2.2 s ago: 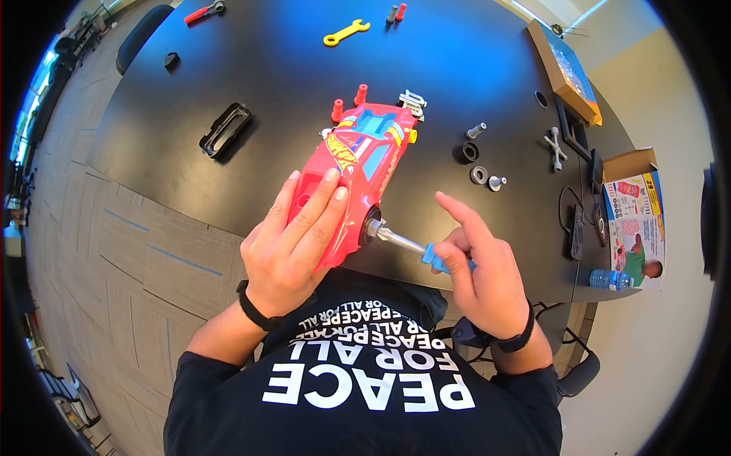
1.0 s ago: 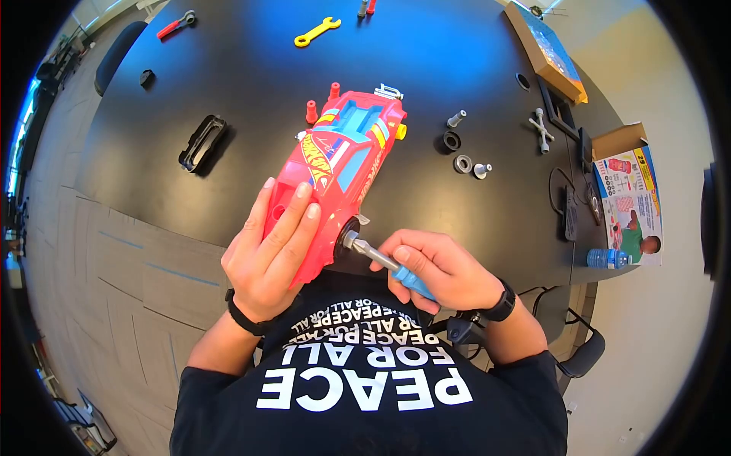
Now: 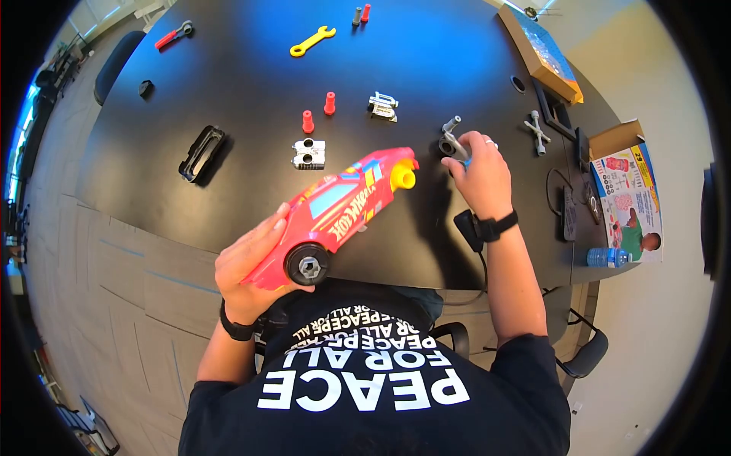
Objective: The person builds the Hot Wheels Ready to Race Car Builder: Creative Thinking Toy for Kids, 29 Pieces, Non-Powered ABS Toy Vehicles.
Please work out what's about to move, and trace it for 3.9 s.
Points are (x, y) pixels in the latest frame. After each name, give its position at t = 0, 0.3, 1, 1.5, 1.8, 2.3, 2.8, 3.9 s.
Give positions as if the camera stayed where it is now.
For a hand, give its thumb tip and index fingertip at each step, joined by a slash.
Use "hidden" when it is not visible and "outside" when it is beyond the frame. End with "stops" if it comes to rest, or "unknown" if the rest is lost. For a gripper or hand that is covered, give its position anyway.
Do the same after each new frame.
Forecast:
red toy car body: (331, 214) (322, 232) (316, 231) (316, 240) (323, 239) (323, 240) (323, 243) (344, 263)
blue-handled screwdriver: (464, 157) (458, 158) (474, 176) (471, 176) (480, 199) (446, 211) (438, 225) (446, 276)
black wheel: (447, 146) (432, 150) (381, 202) (381, 211) (391, 212) (390, 217) (389, 216) (415, 266)
gray hubcap ring: hidden hidden (459, 169) (445, 177) (432, 201) (397, 218) (396, 217) (417, 270)
gray bolt: (308, 267) (295, 273) (278, 278) (274, 286) (281, 285) (283, 290) (283, 290) (295, 281)
left hand: (319, 281)/(284, 216) (307, 295)/(277, 224) (295, 298)/(262, 226) (291, 304)/(260, 232) (297, 304)/(266, 230) (299, 306)/(269, 235) (299, 309)/(269, 237) (289, 311)/(301, 238)
right hand: (449, 156)/(464, 141) (436, 160)/(445, 137) (454, 179)/(464, 153) (447, 177)/(443, 167) (435, 199)/(434, 181) (399, 212)/(404, 198) (388, 232)/(401, 201) (395, 283)/(435, 261)

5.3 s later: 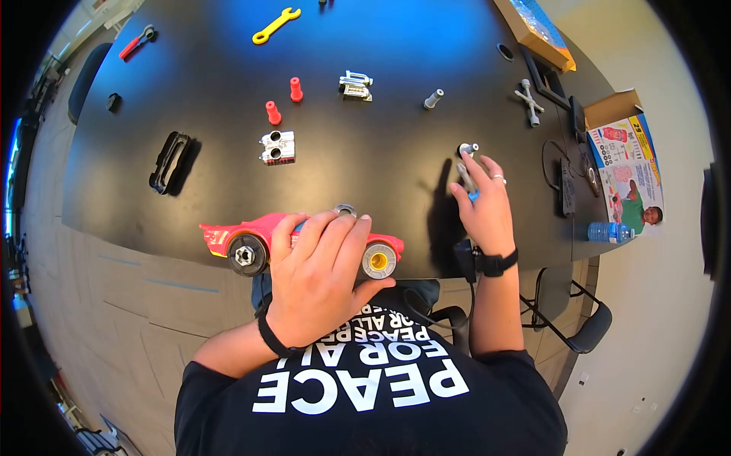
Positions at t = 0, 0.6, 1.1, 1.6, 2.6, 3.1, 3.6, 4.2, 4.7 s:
red toy car body: (306, 239) (296, 221) (285, 241) (286, 242) (283, 233) stops
blue-handled screwdriver: (471, 190) (426, 104) (435, 264) (435, 237) (377, 253) (383, 250) (369, 255) (365, 235) (367, 244)
black wheel: (378, 256) (370, 251) (364, 247) (368, 246) (368, 231) (367, 233) (367, 231) hidden hidden
gray hubcap ring: (379, 261) (375, 237) (367, 250) (370, 250) (370, 235) stops
gray bolt: (433, 99) (414, 188) (390, 281) (373, 250) (356, 250) (362, 247) (353, 253) stops
gray bolt: (244, 255) (242, 234) (233, 267) (239, 266) (243, 255) stops
left hand: (382, 272)/(369, 223) (350, 235)/(356, 202) (337, 241)/(342, 211) (336, 244)/(345, 208) (343, 234)/(344, 198) stops
right hand: (455, 183)/(468, 155) (415, 109)/(426, 82) (393, 282)/(369, 272) (382, 254)/(395, 216) (424, 266)/(408, 242) (421, 264)/(416, 229) (368, 271)/(396, 217) (401, 255)/(384, 244) (383, 243)/(379, 205)

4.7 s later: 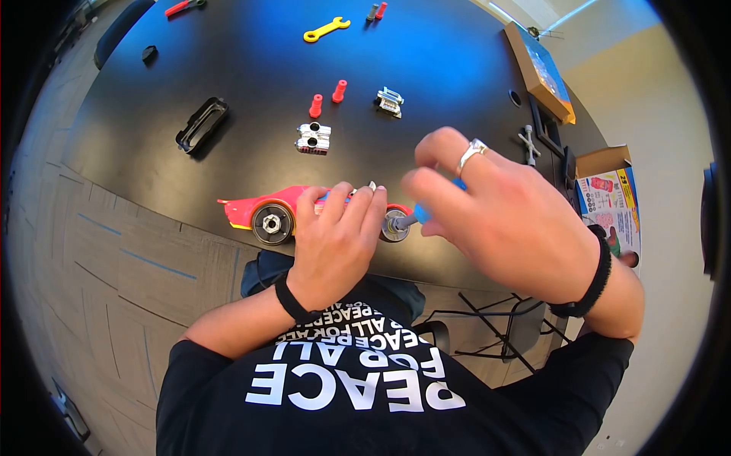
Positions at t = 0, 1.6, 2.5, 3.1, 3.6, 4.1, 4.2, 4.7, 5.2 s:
red toy car body: (313, 211) hidden (312, 211) (313, 229) (295, 232) (356, 197) (368, 218) (340, 227) (322, 226)
blue-handled screwdriver: (420, 213) (422, 221) (424, 213) (484, 213) (385, 206) (507, 215) (473, 223) (511, 182) (482, 183)
black wheel: hidden hidden (393, 222) hidden hidden (308, 185) (336, 184) (294, 191) (265, 200)
gray hubcap ring: (394, 226) hidden (394, 226) (386, 263) (348, 288) (291, 181) (289, 183) (282, 190) hidden
gray bolt: (397, 225) hidden (395, 224) (387, 267) (348, 293) (283, 180) (317, 178) (278, 189) (249, 200)
gray bolt: (272, 223) hidden (270, 224) (264, 254) (239, 261) hidden hidden hidden hidden
silver bumper with ring mount: (371, 186) (371, 186) (371, 186) (371, 186) (367, 198) (479, 202) (471, 191) (353, 173) (318, 175)
right hand: (430, 217)/(439, 182) (512, 216)/(410, 234) (414, 237)/(448, 202) (489, 220)/(492, 207) (371, 208)/(366, 189) (451, 197)/(461, 164) (430, 204)/(442, 178) (478, 165)/(482, 158) (468, 181)/(471, 165)

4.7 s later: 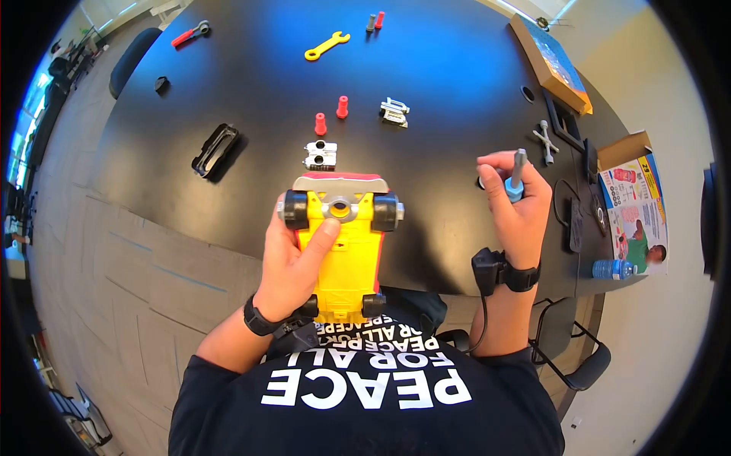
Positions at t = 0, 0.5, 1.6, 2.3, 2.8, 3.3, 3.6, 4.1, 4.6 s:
red toy car body: (340, 242) (324, 242) (290, 251) (281, 233) (300, 242) (299, 246) (304, 246) (316, 243) (321, 235)
blue-handled screwdriver: (515, 185) (495, 187) (392, 284) (385, 267) (384, 285) (378, 286) (380, 285) (383, 290) (390, 285)
black wheel: (295, 210) (268, 220) (256, 305) (275, 300) hidden hidden hidden hidden hidden
gray bolt: (280, 209) (253, 221) (239, 305) (253, 311) (280, 326) (280, 332) (286, 327) (292, 318) (290, 306)
short flanged silver bolt: (481, 182) (484, 177) (317, 268) (324, 245) (341, 265) (337, 270) (343, 268) (352, 266) (356, 259)
silver bumper with ring mount: (339, 192) (309, 195) (282, 259) (312, 239) (341, 264) (336, 270) (343, 266) (353, 263) (362, 251)
left hand: (334, 222)/(325, 192) (303, 224)/(295, 195) (334, 279)/(252, 240) (307, 244)/(245, 239) (316, 249)/(267, 260) (324, 256)/(266, 271) (329, 262)/(272, 269) (333, 264)/(280, 255) (339, 254)/(296, 241)
right hand: (480, 169)/(483, 162) (481, 185)/(483, 169) (361, 296)/(384, 282) (380, 277)/(391, 231) (369, 294)/(362, 271) (378, 311)/(360, 284) (372, 298)/(353, 268) (374, 288)/(359, 285) (367, 289)/(352, 267)

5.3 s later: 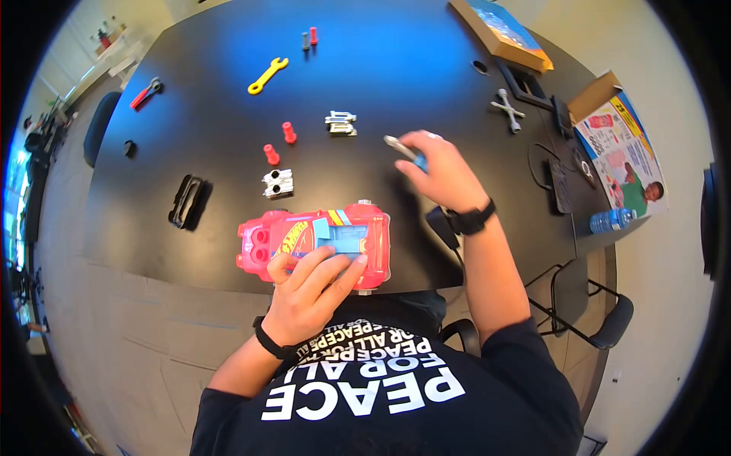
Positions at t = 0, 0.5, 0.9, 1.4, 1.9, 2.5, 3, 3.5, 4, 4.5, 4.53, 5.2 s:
red toy car body: (314, 245) (323, 228) (325, 225) (335, 223) (350, 210) (350, 210) (350, 210) (350, 210) (350, 210) (350, 210) (350, 210) (342, 213)
blue-handled screwdriver: (417, 158) (364, 127) (447, 168) (414, 214) (454, 169) (450, 175) (449, 176) (447, 173) (476, 145) (461, 138) (458, 137) (297, 161)
gray bolt: (364, 292) (376, 275) (384, 262) (397, 260) (411, 238) stops
chrome exhaust pipe piece: (340, 123) (349, 125) (426, 173) (382, 216) (399, 199) stops
chrome engine block with two holes: (278, 184) (278, 184) (278, 184) (278, 184) (278, 184) (258, 187) (316, 211) stops
red bolt: (271, 154) (271, 154) (271, 154) (271, 154) (271, 154) (271, 154) (271, 154) (271, 154) (259, 163) (294, 174) (296, 176) hidden
left hand: (341, 277)/(359, 257) (366, 264)/(382, 240) (322, 259)/(318, 214) (333, 255)/(332, 213) (317, 233)/(303, 186) (258, 199)/(257, 173) (312, 235)/(312, 194) (296, 219)/(291, 169) (253, 162)/(254, 156) (293, 181)/(288, 162) (298, 182)/(292, 164) (316, 201)/(308, 176)
right hand: (401, 160)/(401, 144) (352, 133)/(349, 116) (424, 180)/(427, 168) (390, 224)/(393, 210) (438, 149)/(430, 146) (426, 173)/(418, 165) (425, 175)/(418, 166) (434, 177)/(424, 158) (465, 146)/(470, 127) (482, 127)/(496, 105) (482, 123)/(496, 97) (296, 166)/(286, 131)

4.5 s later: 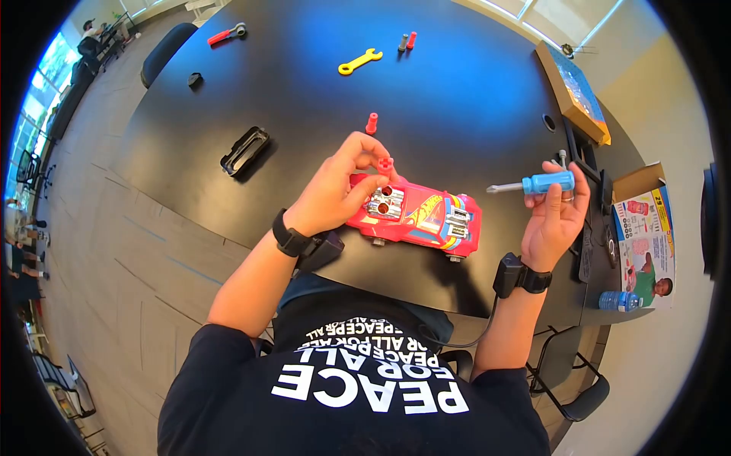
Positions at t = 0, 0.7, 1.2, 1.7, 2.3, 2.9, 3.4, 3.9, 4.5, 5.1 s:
red toy car body: (412, 214) (410, 217) (413, 217) (410, 217) (414, 218) (417, 220) (432, 218) (456, 214) (456, 214) (444, 219)
blue-handled screwdriver: (530, 185) (404, 156) (417, 155) (408, 159) (405, 163) (404, 164) (436, 165) (515, 161) (513, 164) (458, 184)
gray bolt: (378, 242) (380, 242) (384, 242) (386, 241) (388, 241) (391, 242) (401, 244) (425, 243) (425, 243) (415, 243)
chrome engine block with two holes: (386, 202) (390, 205) (393, 203) (392, 205) (393, 205) (397, 203) (406, 204) (429, 203) (429, 203) (421, 207)
red bolt: (386, 168) hidden hidden hidden hidden hidden (407, 192) (428, 194) (428, 194) hidden
red bolt: (371, 123) (371, 123) (371, 123) (371, 123) (371, 123) (371, 123) (371, 123) (376, 130) (380, 153) (388, 206)
left hand: (380, 174)/(381, 155) (392, 197)/(393, 172) (393, 187)/(404, 156) (382, 178)/(397, 139) (384, 186)/(396, 169) (391, 209)/(397, 186) (397, 217)/(404, 180) (370, 128)/(379, 120) (367, 147)/(385, 143) (381, 211)/(400, 189)
right hand: (555, 180)/(570, 162) (399, 159)/(404, 124) (399, 165)/(417, 137) (396, 162)/(400, 134) (393, 177)/(410, 149) (397, 171)/(399, 149) (434, 171)/(437, 147) (513, 168)/(527, 132) (507, 170)/(520, 130) (449, 191)/(452, 148)

